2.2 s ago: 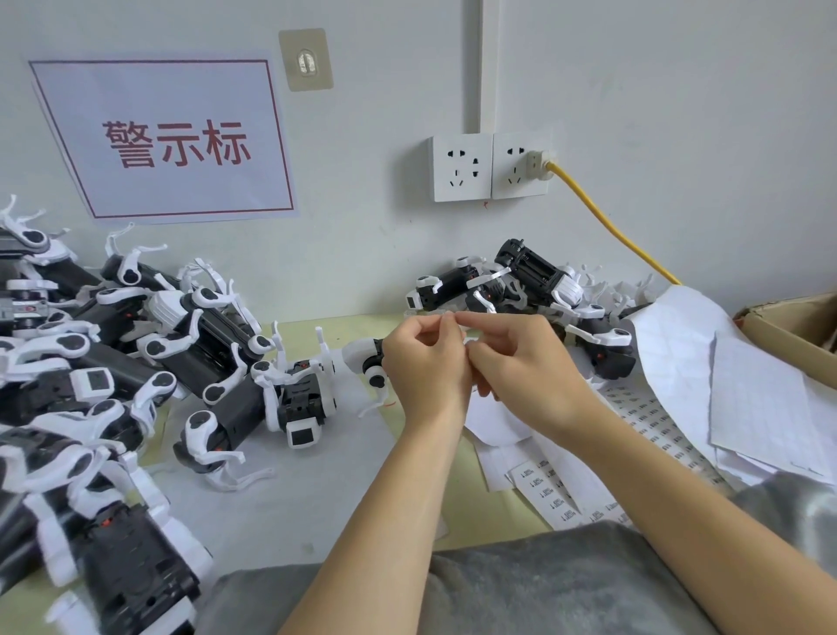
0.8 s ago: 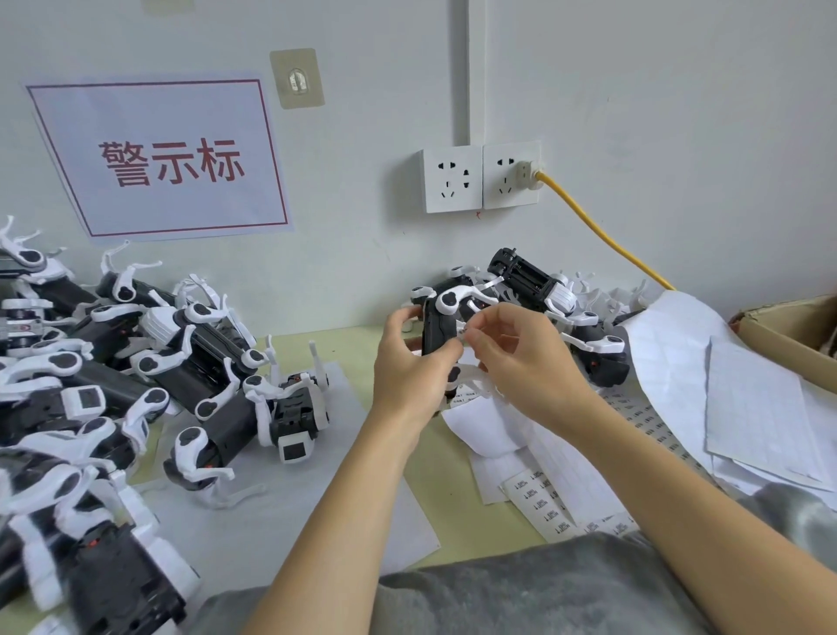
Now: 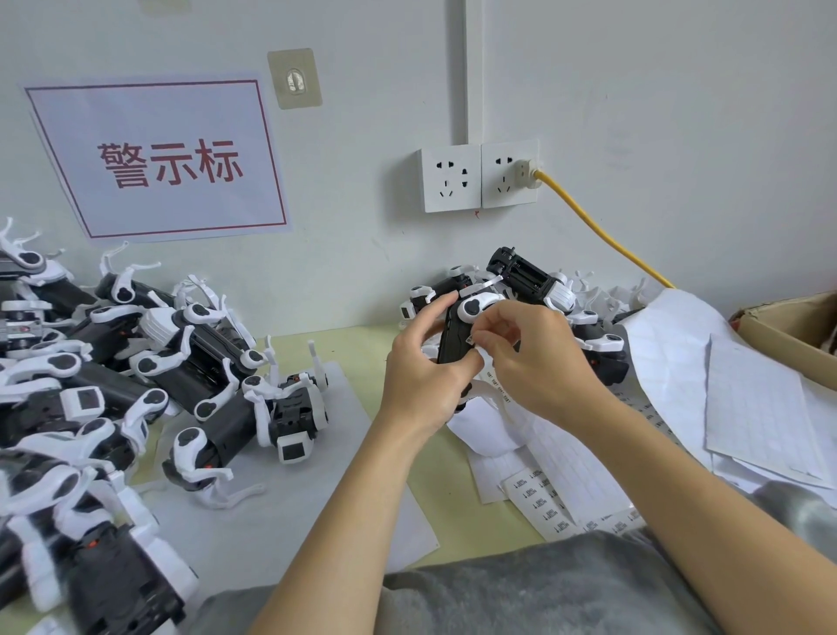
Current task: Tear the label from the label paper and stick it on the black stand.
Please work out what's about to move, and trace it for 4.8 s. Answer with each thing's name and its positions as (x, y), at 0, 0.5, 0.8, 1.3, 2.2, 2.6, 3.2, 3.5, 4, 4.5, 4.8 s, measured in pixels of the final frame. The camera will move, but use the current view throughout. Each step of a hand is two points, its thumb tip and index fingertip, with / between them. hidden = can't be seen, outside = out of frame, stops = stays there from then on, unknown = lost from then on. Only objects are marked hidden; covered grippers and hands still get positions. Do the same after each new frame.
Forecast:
black stand with white legs: (456, 338) (455, 339) (455, 338) (453, 338) (453, 336) (453, 335) (451, 335) (451, 336) (450, 335) (439, 332) (434, 330)
small white label: (469, 338) hidden hidden hidden hidden hidden hidden hidden hidden (463, 323) (448, 321)
left hand: (485, 349)/(475, 281) (482, 348)/(474, 284) (486, 345)/(479, 280) (481, 332)/(475, 278) (478, 340)/(477, 282) (476, 331)/(477, 280) (482, 332)/(478, 284) (482, 335)/(480, 283) (480, 332)/(479, 282) (469, 326)/(451, 285) (464, 321)/(436, 280)
right hand: (483, 333)/(472, 340) (481, 328)/(472, 337) (480, 327)/(470, 333) (478, 328)/(470, 332) (479, 329)/(471, 332) (477, 329)/(470, 331) (476, 327)/(467, 325) (478, 326)/(469, 321) (479, 324)/(469, 319) (478, 316)/(466, 315) (489, 343)/(445, 320)

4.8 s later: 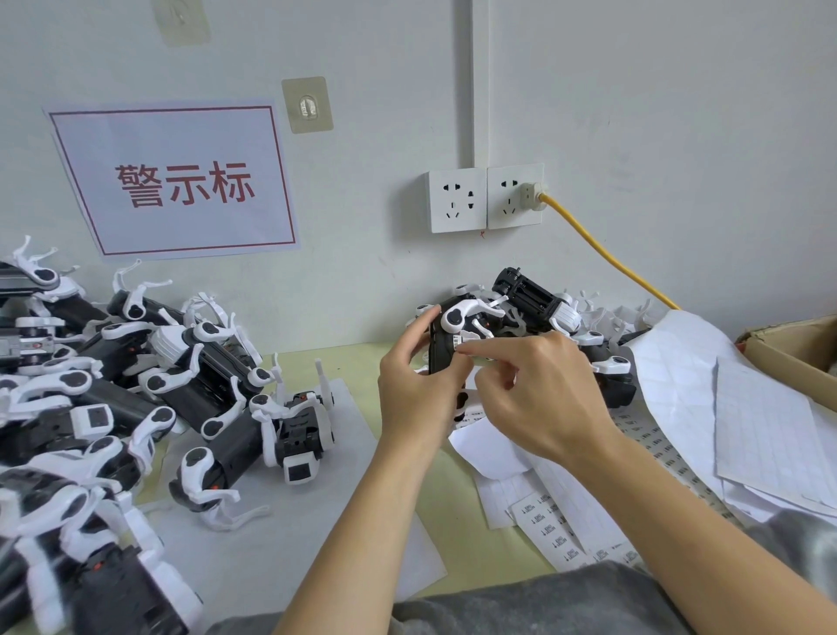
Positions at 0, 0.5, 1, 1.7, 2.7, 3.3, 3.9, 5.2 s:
black stand with white legs: (443, 354) (438, 351) (436, 350) (439, 352) (431, 351) (437, 356) (433, 352) (473, 369)
small white label: (456, 343) (452, 341) (447, 335) hidden (440, 335) (437, 333) (434, 331) (477, 348)
left hand: (471, 343)/(444, 302) (471, 344)/(442, 300) (452, 348)/(430, 300) (462, 350)/(450, 297) (439, 345)/(423, 298) (433, 319)/(423, 301) (434, 342)/(421, 297) (468, 349)/(474, 340)
right hand: (497, 366)/(453, 342) (498, 363)/(451, 332) (493, 365)/(444, 334) (495, 364)/(444, 319) (492, 374)/(433, 332) (495, 375)/(431, 330) (495, 364)/(441, 316) (485, 328)/(482, 311)

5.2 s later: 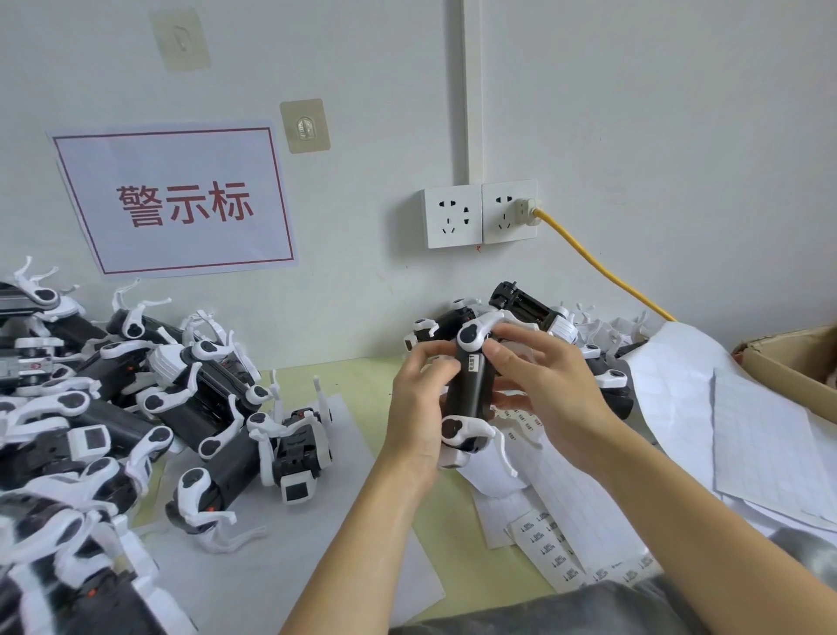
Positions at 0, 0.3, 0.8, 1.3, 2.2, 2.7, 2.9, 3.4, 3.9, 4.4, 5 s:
black stand with white legs: (471, 384) (484, 382) (467, 348) (472, 349) (472, 353) (480, 380) (532, 369) (524, 364) stops
black stand with white legs: (298, 449) (298, 449) (298, 449) (298, 449) (298, 449) (298, 449) (298, 449) (298, 449) (304, 431) (372, 418) (425, 377)
black stand with white legs: (225, 474) (225, 474) (225, 474) (225, 474) (225, 474) (225, 474) (225, 474) (225, 474) (225, 474) (274, 476) (287, 472)
small white label: (473, 364) (487, 360) (478, 337) (492, 346) (491, 350) (513, 368) hidden hidden hidden hidden hidden
left hand: (464, 366)/(470, 356) (462, 361)/(480, 373) (426, 350)/(425, 350) (428, 345)/(416, 341) (438, 345)/(430, 339) (451, 361)/(441, 355) (452, 370)/(460, 359) (385, 382)/(374, 350) (321, 435)/(315, 419) (372, 375)/(386, 395) (390, 329)/(426, 348)
right hand: (481, 344)/(478, 327) (502, 344)/(504, 337) (526, 348)/(514, 331) (520, 325)/(513, 306) (516, 332)/(508, 323) (532, 354)/(520, 355) (599, 333)/(595, 354) (668, 302)/(640, 292) (487, 393)/(467, 384) (437, 418)/(422, 386) (413, 407)/(413, 339)

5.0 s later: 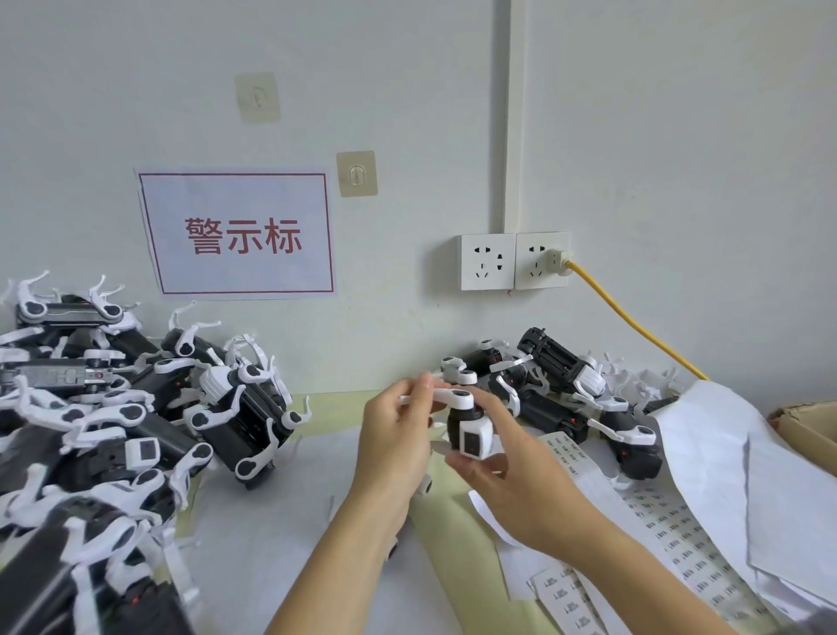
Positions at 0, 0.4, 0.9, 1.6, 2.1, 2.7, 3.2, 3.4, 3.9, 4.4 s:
black stand with white legs: (460, 422) (523, 384) (500, 409) (428, 422) (417, 425) (396, 427) stops
black stand with white legs: (326, 502) (336, 501) (300, 508) stops
partly used label sheet: (591, 504) (591, 504) (591, 504) (591, 504) (596, 538) (520, 453) (511, 456) (507, 466) (513, 493) (519, 496)
left hand: (427, 370)/(460, 391) (417, 458)/(451, 432) (527, 448)/(506, 359) (411, 398)/(386, 401) (426, 415)/(379, 391) (506, 415)/(502, 409) (502, 409)/(497, 410) (489, 405)/(500, 410) (487, 422)/(501, 424) (482, 416)/(498, 419)
right hand: (444, 448)/(449, 383) (516, 389)/(526, 371) (500, 394)/(497, 409) (573, 419)/(555, 420) (549, 496)/(575, 457) (504, 420)/(494, 430) (506, 408)/(522, 428) (496, 415)/(513, 440) (502, 424)/(527, 459) (502, 422)/(522, 453)

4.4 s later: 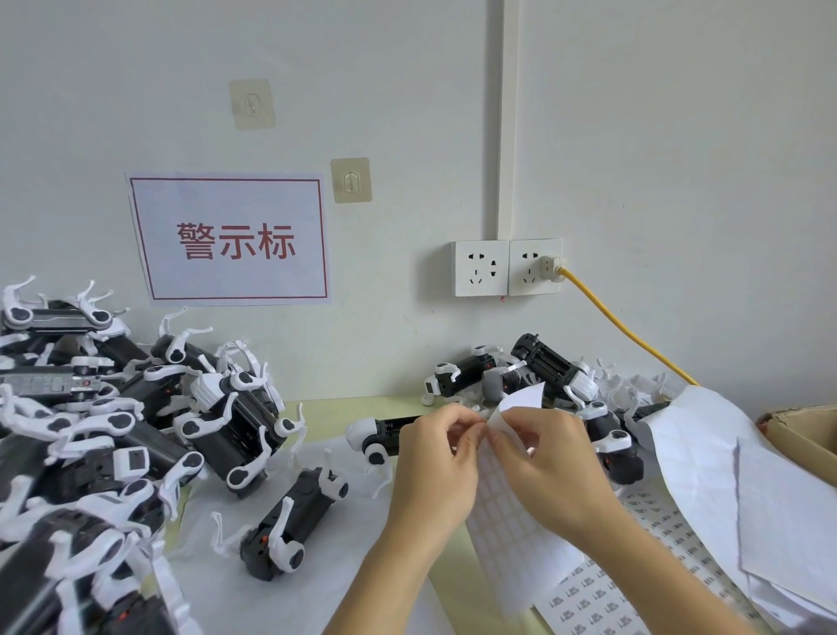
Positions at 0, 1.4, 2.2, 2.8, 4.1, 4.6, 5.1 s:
partly used label sheet: (515, 504) (512, 485) (522, 488) (527, 493) (567, 531) (588, 533) (588, 533)
left hand: (478, 423)/(493, 426) (491, 424)/(491, 414) (490, 420)/(498, 423) (480, 423)/(495, 426) (438, 416)/(451, 422) (438, 418)/(448, 425) (435, 423)/(446, 429)
right hand: (497, 428)/(517, 460) (498, 427)/(492, 445) (500, 423)/(493, 441) (504, 427)/(509, 450) (562, 418)/(557, 434) (515, 452)/(499, 435) (476, 465)/(427, 430)

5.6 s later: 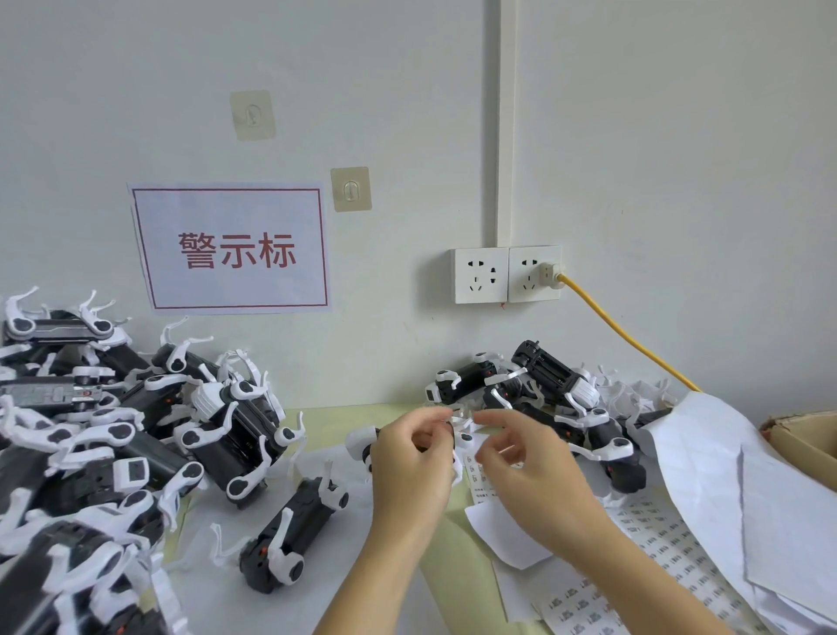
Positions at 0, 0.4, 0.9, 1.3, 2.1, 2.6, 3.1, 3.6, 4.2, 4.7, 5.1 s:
black stand with white legs: (377, 445) (414, 441) (424, 439) (457, 432) (475, 462) (460, 462) stops
small white label: (469, 416) (475, 423) (482, 432) (488, 440) (493, 450) (486, 451) (484, 450) (482, 448) hidden hidden hidden
left hand: (436, 428)/(457, 410) (402, 462)/(408, 414) (431, 445)/(411, 429) (470, 446)/(449, 432) (496, 464)/(475, 412) (487, 464)/(470, 407) (487, 462)/(470, 410) (485, 449)/(470, 413) (482, 446)/(471, 416) (480, 450)/(471, 412) (484, 453)/(475, 413)
right hand: (487, 447)/(463, 422) (504, 454)/(492, 440) (491, 447)/(487, 440) (500, 451)/(489, 446) (500, 448)/(498, 460) (489, 447)/(495, 462) (488, 446)/(491, 459) (488, 444)/(486, 454) (484, 444)/(482, 450) (482, 444)/(479, 446) (481, 440)/(488, 446)

